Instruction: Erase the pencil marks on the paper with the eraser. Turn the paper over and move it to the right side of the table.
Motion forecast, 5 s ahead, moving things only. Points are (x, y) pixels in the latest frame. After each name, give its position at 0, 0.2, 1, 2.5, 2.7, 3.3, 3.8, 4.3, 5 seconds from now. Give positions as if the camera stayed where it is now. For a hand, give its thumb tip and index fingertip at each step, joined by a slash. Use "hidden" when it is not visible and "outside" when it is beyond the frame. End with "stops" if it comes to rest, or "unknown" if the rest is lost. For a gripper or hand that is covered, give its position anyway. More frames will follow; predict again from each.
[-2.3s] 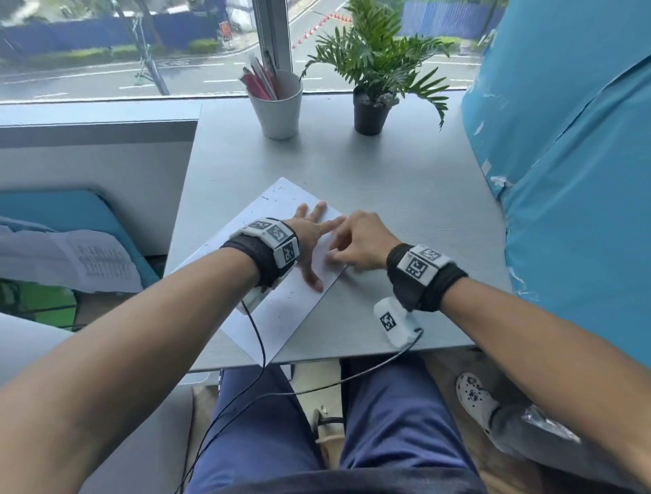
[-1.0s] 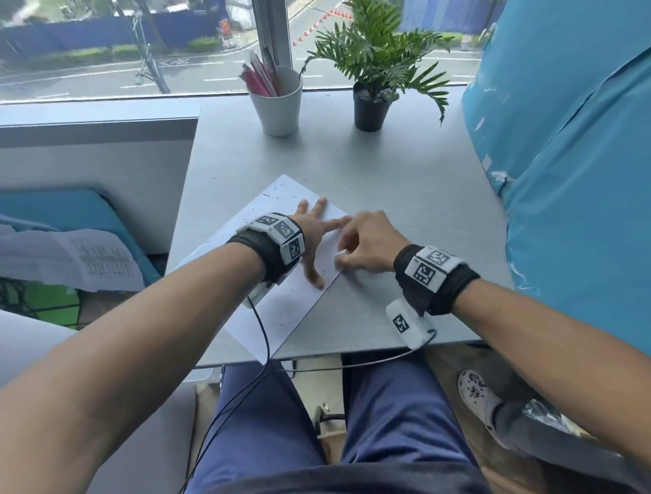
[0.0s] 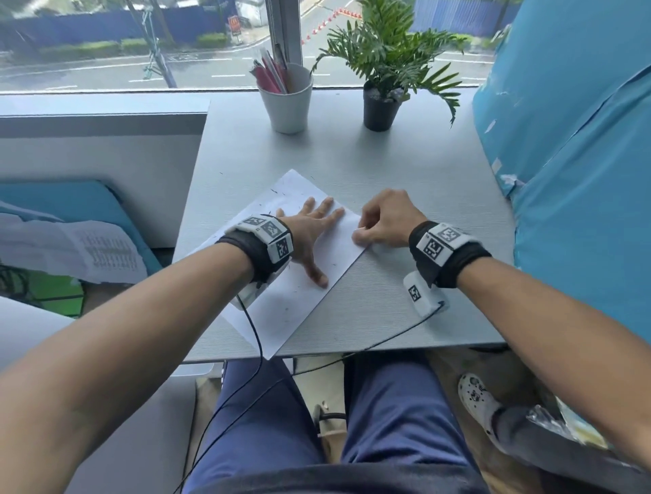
white sheet of paper: (287, 271) (289, 272) (289, 274) (276, 246) (268, 245) (248, 248) (233, 225) (217, 142) (310, 83)
small white eraser: hidden hidden hidden (362, 236) (358, 239) (337, 251) (329, 237) hidden hidden
dark eraser dust: hidden hidden hidden (255, 238) (255, 238) (237, 245) (235, 239) (245, 241) (260, 245)
left hand: (323, 291)/(339, 208) (323, 290)/(338, 207) (326, 290)/(338, 207) (228, 223)/(228, 227) (203, 242)/(203, 238) (185, 233)/(169, 247) (164, 229)/(181, 217) (118, 95)/(148, 95) (117, 98)/(85, 42)
right hand: (357, 240)/(363, 237) (341, 242)/(349, 241) (340, 250)/(346, 247) (347, 248)/(352, 245) (344, 252)/(349, 249) (326, 263)/(330, 260) (313, 245)/(319, 242) (262, 130)/(268, 122) (362, 60)/(371, 60)

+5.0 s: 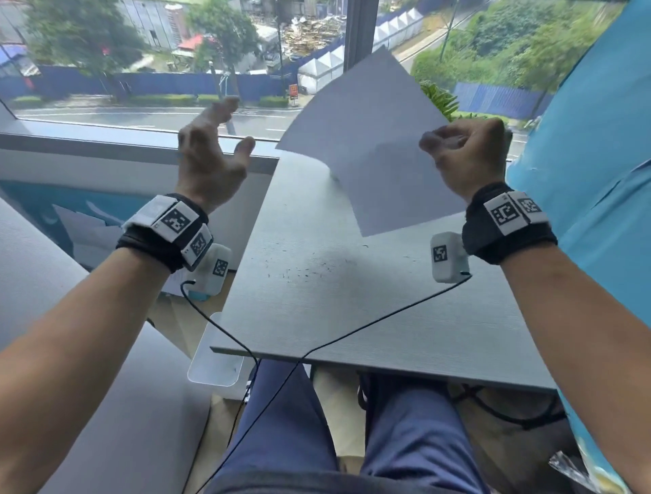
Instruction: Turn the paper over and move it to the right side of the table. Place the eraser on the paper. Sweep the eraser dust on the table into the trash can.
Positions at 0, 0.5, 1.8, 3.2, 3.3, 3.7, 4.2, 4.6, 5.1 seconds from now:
white sheet of paper: (378, 145) (500, 165) (453, 248) (463, 252) stops
dark eraser dust: (305, 271) (305, 271) (305, 271) (305, 271) (305, 271) (305, 271) (305, 271) (342, 251) (307, 259)
left hand: (251, 141)/(240, 107) (436, 324)/(453, 292) (449, 308)/(446, 272) (398, 332)/(404, 290) (373, 314)/(373, 273) (367, 387)/(398, 350) (340, 386)/(373, 347) (332, 295)/(336, 254) (320, 359)/(356, 325)
right hand: (423, 134)/(428, 134) (542, 170)/(547, 174) (455, 279)/(460, 275) (496, 304)/(491, 283) (501, 309)/(491, 284) (467, 332)/(478, 312) stops

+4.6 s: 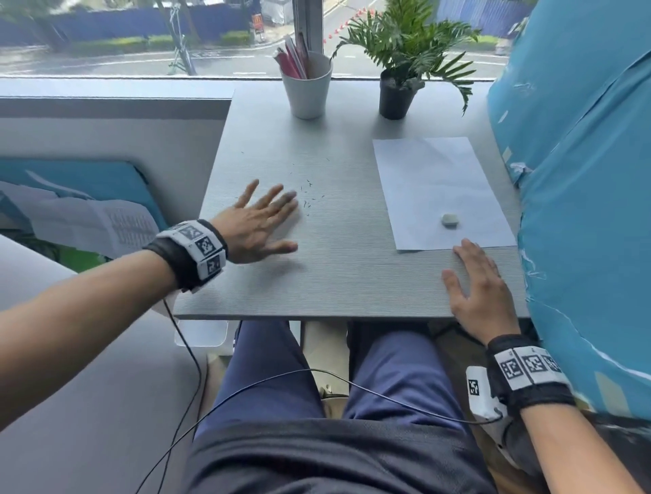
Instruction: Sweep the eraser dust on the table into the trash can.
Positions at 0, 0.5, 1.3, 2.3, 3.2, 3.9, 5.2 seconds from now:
dark eraser dust: (307, 199) (271, 211) (271, 211) (271, 211) (271, 211) (271, 211) (247, 217)
left hand: (297, 248)/(300, 202) (289, 315)/(325, 276) (370, 302)/(380, 249) (380, 307)/(399, 267) (334, 220)/(318, 185) (236, 271)/(209, 230) (236, 266)/(204, 229)
right hand: (446, 272)/(455, 248) (446, 273)/(454, 249) (455, 269)/(455, 248) (463, 273)/(457, 249) (464, 273)/(460, 250) (302, 197)/(343, 164) (247, 244)/(264, 192)

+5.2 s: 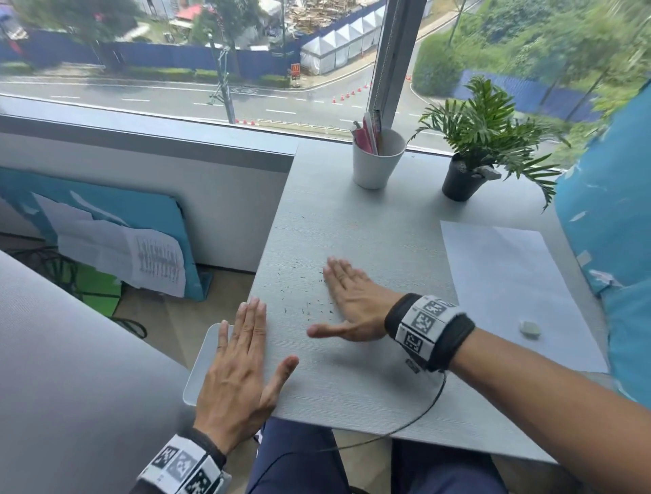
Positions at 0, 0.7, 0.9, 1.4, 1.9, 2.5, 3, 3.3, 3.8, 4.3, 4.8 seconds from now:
dark eraser dust: (307, 295) (313, 295) (313, 295) (315, 299) (315, 294) (309, 295) (303, 286) (300, 281) stops
left hand: (293, 357)/(262, 305) (292, 354)/(255, 303) (292, 353)/(252, 302) (292, 352)/(252, 302) (295, 365)/(259, 305) (352, 384)/(364, 328) (321, 327)/(321, 273) (330, 344)/(338, 293) (344, 324)/(347, 277) (302, 387)/(333, 327) (285, 401)/(328, 339)
right hand: (310, 333)/(325, 267) (287, 270)/(300, 225) (279, 246)/(302, 207) (278, 278)/(297, 233) (321, 290)/(350, 246) (346, 280)/(344, 278) (366, 305)/(377, 285) (366, 305)/(378, 287) (367, 313)/(379, 291) stops

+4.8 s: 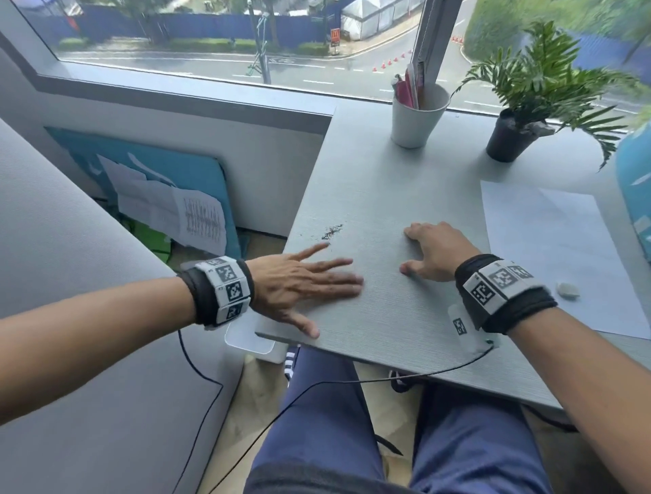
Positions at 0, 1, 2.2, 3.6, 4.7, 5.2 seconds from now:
white plastic trash can: (252, 338) hidden hidden (241, 276) (237, 290) (235, 307)
dark eraser dust: (332, 232) (332, 232) (332, 232) (293, 240) hidden hidden

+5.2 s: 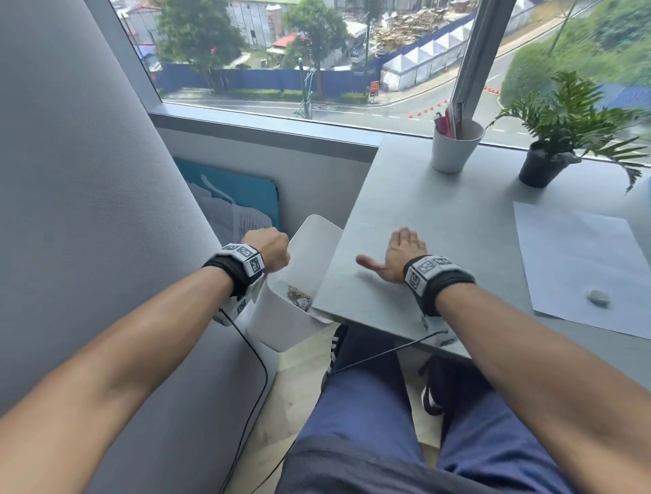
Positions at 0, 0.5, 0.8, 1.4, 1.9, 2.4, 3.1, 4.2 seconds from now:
white plastic trash can: (297, 283) (293, 295) (286, 309) (291, 298) (294, 281) (303, 250) (312, 244) hidden
left hand: (280, 250)/(274, 251) (272, 263)/(266, 263) (267, 276)/(258, 278) (271, 266)/(263, 267) (277, 247)/(272, 249) (287, 223)/(283, 226) (307, 210)/(301, 212) unknown
right hand: (356, 262)/(400, 231) (331, 275)/(364, 244) (303, 343)/(343, 283) (374, 274)/(428, 246) (328, 244)/(374, 223) (353, 227)/(401, 206) (307, 239)/(335, 219) unknown

